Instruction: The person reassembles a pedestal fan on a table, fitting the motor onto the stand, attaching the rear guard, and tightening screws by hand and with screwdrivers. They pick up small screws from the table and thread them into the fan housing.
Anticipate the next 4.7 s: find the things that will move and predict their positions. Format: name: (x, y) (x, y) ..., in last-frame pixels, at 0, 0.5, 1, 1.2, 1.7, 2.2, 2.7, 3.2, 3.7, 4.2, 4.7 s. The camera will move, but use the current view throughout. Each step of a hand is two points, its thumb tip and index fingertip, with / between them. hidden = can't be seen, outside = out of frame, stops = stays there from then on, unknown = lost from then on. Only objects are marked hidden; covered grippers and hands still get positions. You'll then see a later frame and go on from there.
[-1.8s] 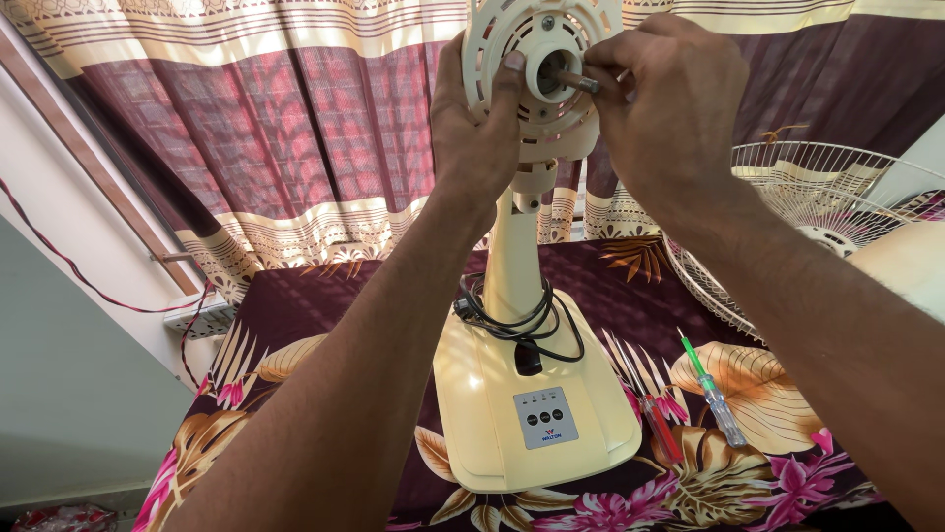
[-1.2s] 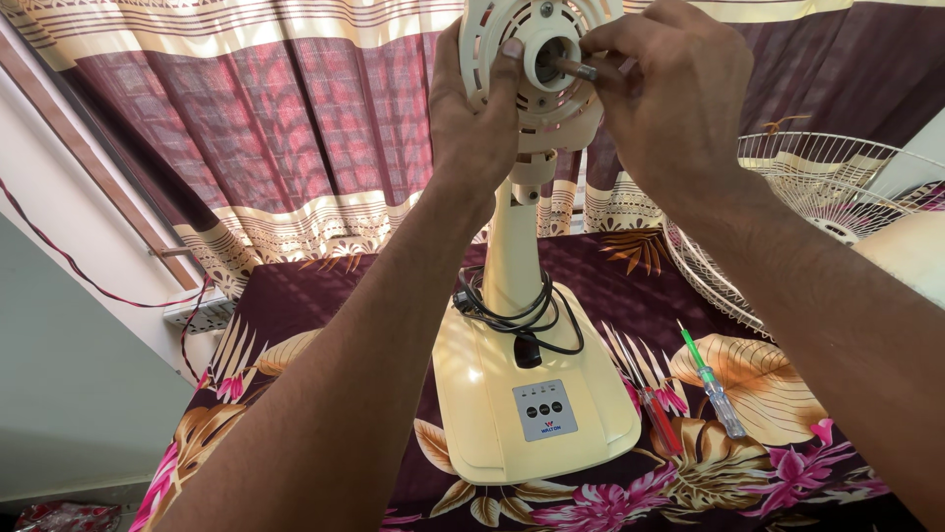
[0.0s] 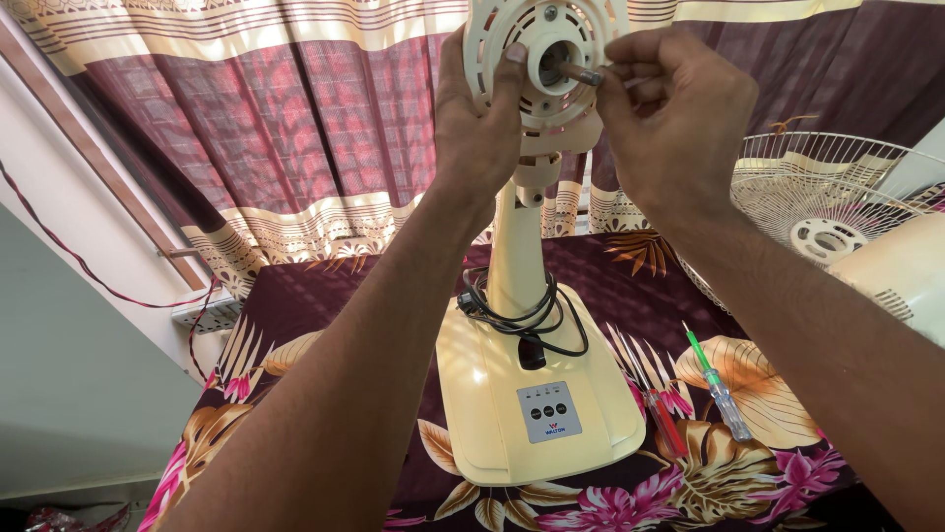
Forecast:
left hand: (514, 50)/(496, 24) (561, 105)/(475, 34) stops
right hand: (606, 76)/(615, 54) (600, 67)/(603, 45) (603, 71)/(601, 47) (599, 61)/(596, 46) (596, 63)/(597, 42) (594, 72)/(593, 50) (595, 67)/(603, 57) (588, 74)/(605, 65) (600, 70)/(597, 51) stops

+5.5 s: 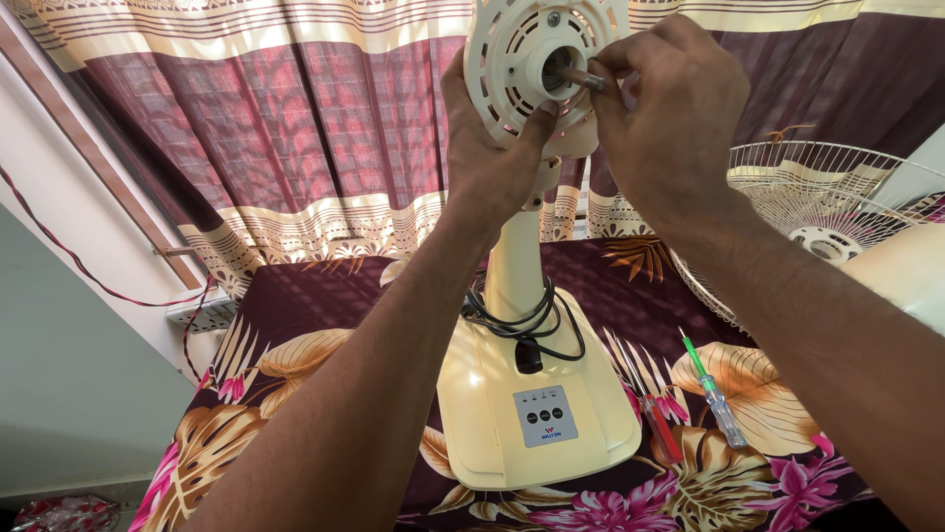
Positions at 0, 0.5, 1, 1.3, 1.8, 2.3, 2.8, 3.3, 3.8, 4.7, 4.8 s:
right hand: (591, 71)/(602, 66) (602, 75)/(600, 58) (596, 65)/(604, 61) (599, 73)/(606, 56) (599, 78)/(608, 66) (603, 66)/(607, 73) (607, 65)/(617, 89) (606, 63)/(603, 48) (614, 71)/(603, 72) (613, 58)/(606, 45) (598, 56)/(607, 46)

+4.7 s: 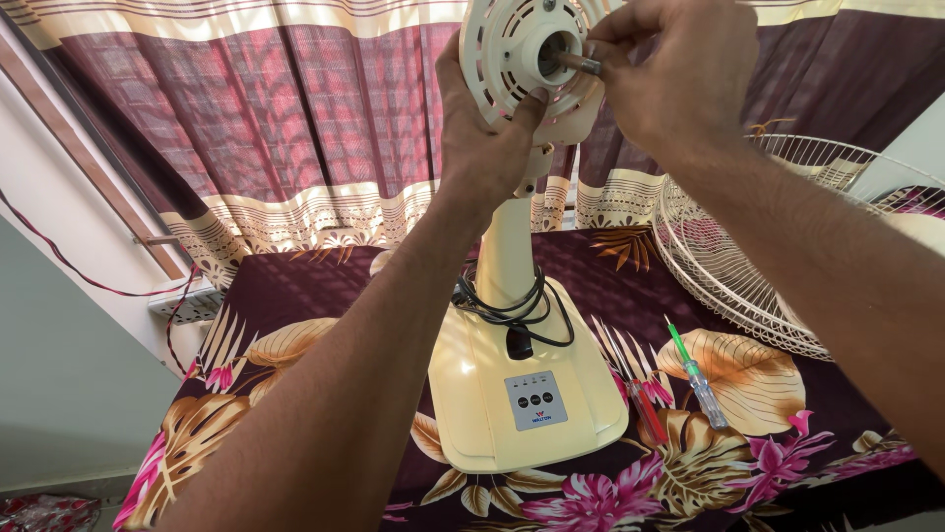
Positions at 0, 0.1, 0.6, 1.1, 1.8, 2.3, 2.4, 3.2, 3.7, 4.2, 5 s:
left hand: (543, 94)/(468, 28) (545, 96)/(469, 27) (547, 98)/(471, 30) (545, 100)/(471, 29) (542, 96)/(472, 30) (540, 95)/(469, 28) (541, 94)/(469, 26) (524, 115)/(441, 79) (630, 137)/(600, 156) (632, 109)/(579, 96) (621, 106)/(572, 96)
right hand: (604, 48)/(597, 35) (589, 45)/(599, 36) (589, 49)/(594, 52) (607, 47)/(597, 31) (606, 54)/(597, 57) (597, 53)/(602, 47) (597, 50)/(599, 36) (590, 48)/(591, 67) (577, 42)/(597, 49) (583, 55)/(594, 53) (581, 41)/(604, 21)

